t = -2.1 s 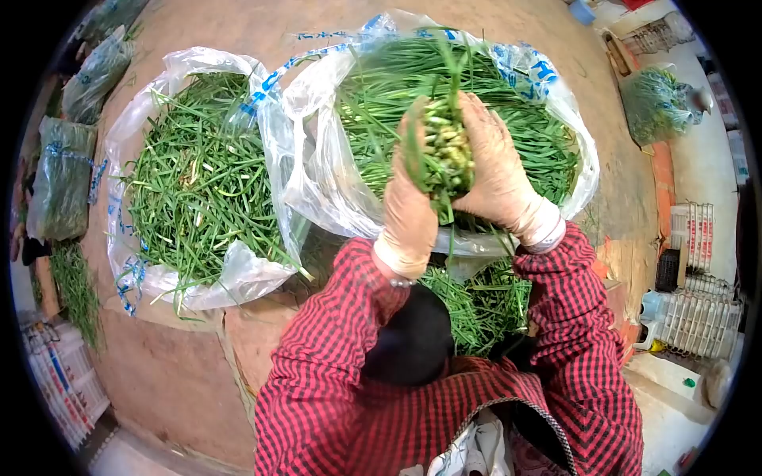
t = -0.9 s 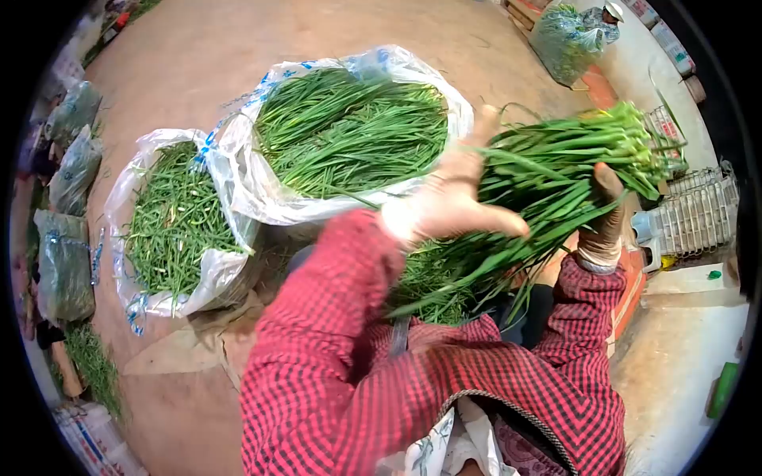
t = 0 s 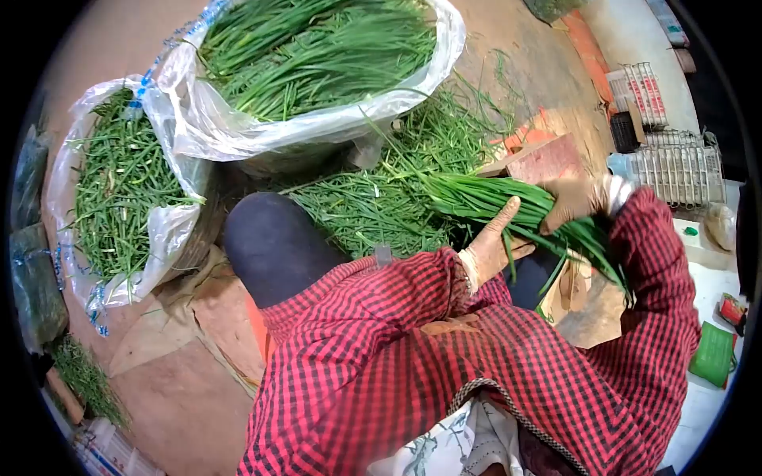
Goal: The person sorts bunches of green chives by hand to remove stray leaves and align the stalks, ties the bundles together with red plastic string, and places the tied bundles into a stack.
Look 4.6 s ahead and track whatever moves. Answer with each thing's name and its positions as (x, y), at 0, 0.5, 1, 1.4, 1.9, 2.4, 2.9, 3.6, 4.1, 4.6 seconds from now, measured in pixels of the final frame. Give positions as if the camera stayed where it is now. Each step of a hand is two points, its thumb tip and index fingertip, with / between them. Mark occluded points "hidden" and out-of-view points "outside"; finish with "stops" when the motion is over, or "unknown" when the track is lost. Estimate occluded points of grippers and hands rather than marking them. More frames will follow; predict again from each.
bunch of green chives: (524, 212) (481, 166) (488, 179) (481, 158) (471, 138) (507, 141) (480, 236) (446, 216) (376, 287) (386, 274)
left hand: (517, 199)/(532, 209) (522, 162)/(541, 163) (562, 200)/(571, 203) (538, 204)/(546, 215) (525, 190)/(539, 199) (497, 163)/(528, 187) (483, 214)/(489, 217) (434, 324)/(432, 289) (382, 372)/(379, 350) (399, 369)/(391, 329)
right hand: (547, 237)/(534, 207) (476, 166)/(492, 156) (523, 196)/(503, 182) (538, 161)/(526, 148) (529, 123)/(508, 94) (550, 156)/(546, 131) (510, 259)/(500, 246) (544, 158)/(517, 137) (507, 138)/(500, 150) (458, 219)/(450, 199)

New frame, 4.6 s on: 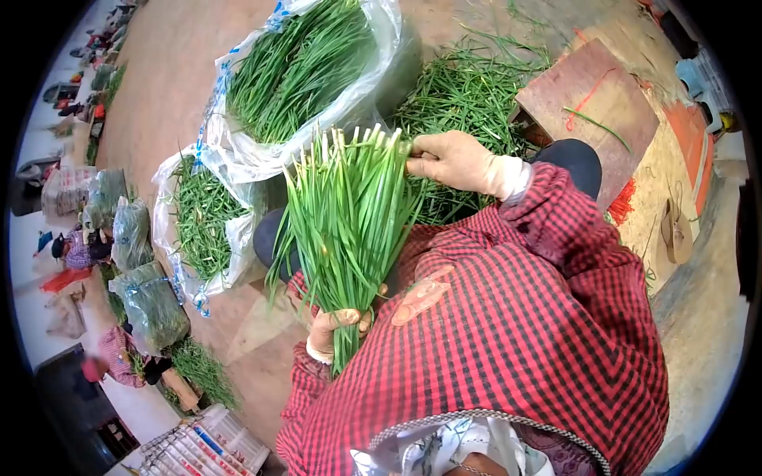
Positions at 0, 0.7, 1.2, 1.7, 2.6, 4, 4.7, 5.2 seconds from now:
bunch of green chives: (345, 232) (338, 239) (344, 239) (356, 233) (362, 252) (357, 236) (363, 234) (354, 237)
left hand: (355, 314)/(370, 282) (351, 320)/(362, 295) (358, 314)/(359, 294) (370, 307)/(371, 284) (368, 308)/(376, 282) (350, 320)/(352, 286) (336, 308)/(341, 270) (309, 298)/(320, 247)
right hand: (407, 169)/(408, 153) (422, 188)/(415, 177) (413, 178)/(403, 151) (396, 144)/(406, 102) (389, 242)/(369, 220) (399, 191)/(403, 184) (399, 186)/(400, 176) (397, 169)/(408, 117)

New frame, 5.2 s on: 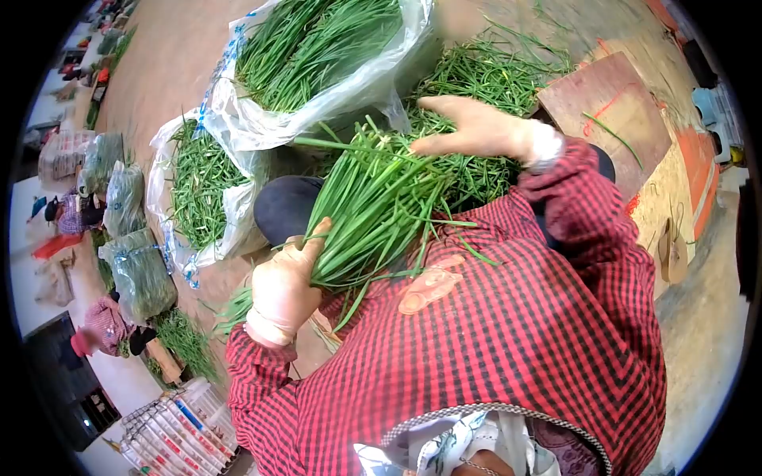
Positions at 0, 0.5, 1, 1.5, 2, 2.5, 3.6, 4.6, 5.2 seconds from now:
bunch of green chives: (363, 217) (372, 231) (370, 227) (362, 223) (366, 242) (387, 234) (381, 238) (374, 226) (375, 220)
left hand: (310, 277)/(326, 224) (318, 288)/(334, 238) (322, 286)/(323, 236) (331, 285)/(326, 244) (342, 294)/(344, 247) (340, 293)/(345, 245) (332, 297)/(339, 261) (342, 290)/(318, 242) (342, 294)/(325, 246)
right hand: (419, 150)/(431, 99) (420, 135)/(423, 133) (419, 159)/(420, 143) (451, 164)/(439, 127) (375, 214)/(374, 199) (439, 171)/(452, 165) (502, 110)/(509, 108) (495, 133)/(499, 109) (456, 107)/(454, 118)

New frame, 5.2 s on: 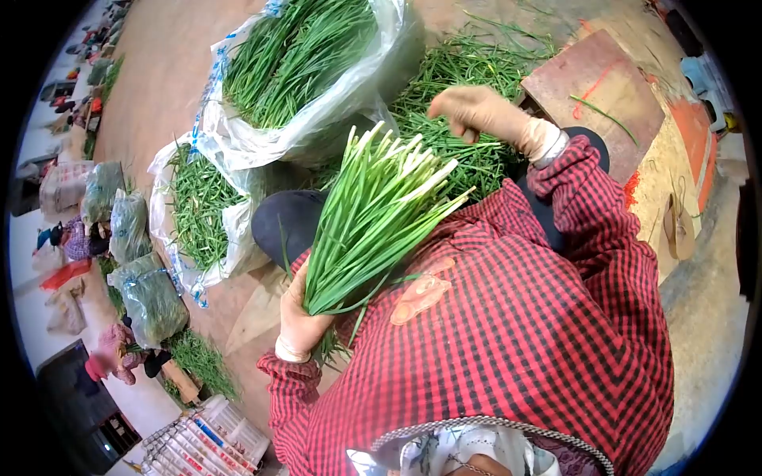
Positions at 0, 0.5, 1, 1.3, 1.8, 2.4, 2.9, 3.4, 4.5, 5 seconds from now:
bunch of green chives: (367, 226) (344, 225) (351, 224) (363, 223) (365, 221) (353, 216) (353, 217) (330, 216) (476, 102) (412, 170)
left hand: (341, 302)/(321, 257) (325, 307)/(308, 261) (333, 311)/(327, 273) (344, 301)/(338, 269) (340, 312)/(339, 277) (335, 303)/(333, 270) (334, 303)/(329, 263) (318, 297)/(318, 269) (336, 148)/(368, 103) (321, 151)/(357, 101)
right hand: (433, 106)/(434, 117) (487, 74)/(490, 73) (433, 94)/(436, 97) (396, 142)/(389, 140) (394, 137)/(386, 131) (437, 142)/(432, 124) (478, 82)/(478, 80) (465, 95)/(461, 94) (495, 146)/(463, 112) (420, 168)/(413, 104)

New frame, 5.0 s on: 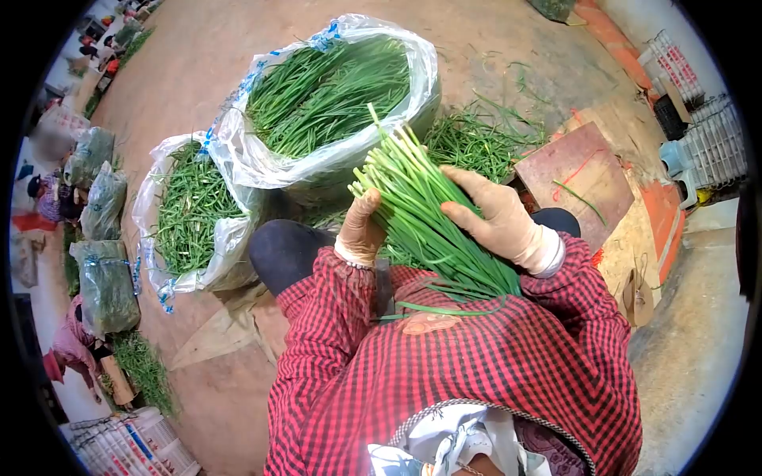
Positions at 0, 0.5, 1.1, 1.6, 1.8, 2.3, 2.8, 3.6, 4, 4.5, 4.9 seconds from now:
bunch of green chives: (438, 220) (437, 237) (440, 248) (444, 247) (441, 249) (426, 228) (474, 156) (617, 185) (557, 179) (539, 206) (527, 189)
left hand: (372, 185)/(398, 153) (395, 199)/(422, 163) (379, 194)/(398, 161) (405, 181)/(412, 156) (394, 185)/(404, 160) (366, 154)/(363, 128) (492, 152)/(506, 113) (652, 288)/(659, 282) (593, 280)/(594, 276) (564, 264)/(588, 250) (507, 179)/(517, 152)
right hand: (447, 219)/(449, 167) (401, 130)/(395, 85) (376, 186)/(363, 166) (396, 170)/(387, 144) (430, 210)/(431, 213) (438, 223)/(426, 207) (464, 224)/(483, 121) (614, 230)/(614, 206) (602, 151)/(590, 149) (598, 136)/(584, 141) (562, 151)/(552, 102)

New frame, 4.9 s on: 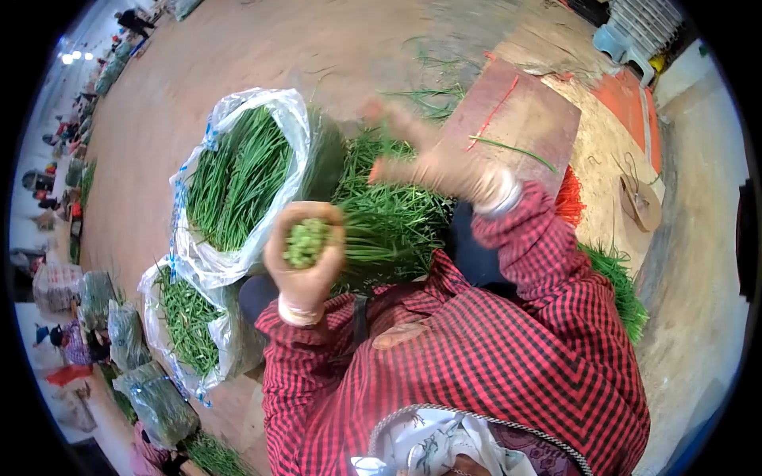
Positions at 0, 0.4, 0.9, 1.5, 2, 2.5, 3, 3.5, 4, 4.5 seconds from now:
bunch of green chives: (345, 242) (410, 81) (496, 110) (488, 115) (483, 125) (409, 99) (409, 99) hidden hidden hidden
bunch of green chives: hidden hidden hidden hidden (223, 173) (223, 173) (223, 173) (229, 188) (229, 190) (228, 196)
left hand: (338, 232)/(323, 209) (346, 83)/(283, 7) (450, 82)/(440, 88) (464, 165)/(465, 153) (254, 233)/(244, 223) (243, 276)/(237, 271) (229, 270)/(224, 266) (231, 263)/(228, 265) (225, 259)/(213, 251) (193, 238)/(191, 232)
right hand: (379, 167)/(364, 108) (362, 155)/(375, 15) (487, 110)/(495, 90) (464, 125)/(473, 83) (464, 127)/(468, 91) (240, 228)/(216, 205) (224, 231)/(213, 213) (201, 202)/(206, 175) (203, 211)/(209, 185) (225, 224)/(203, 209)

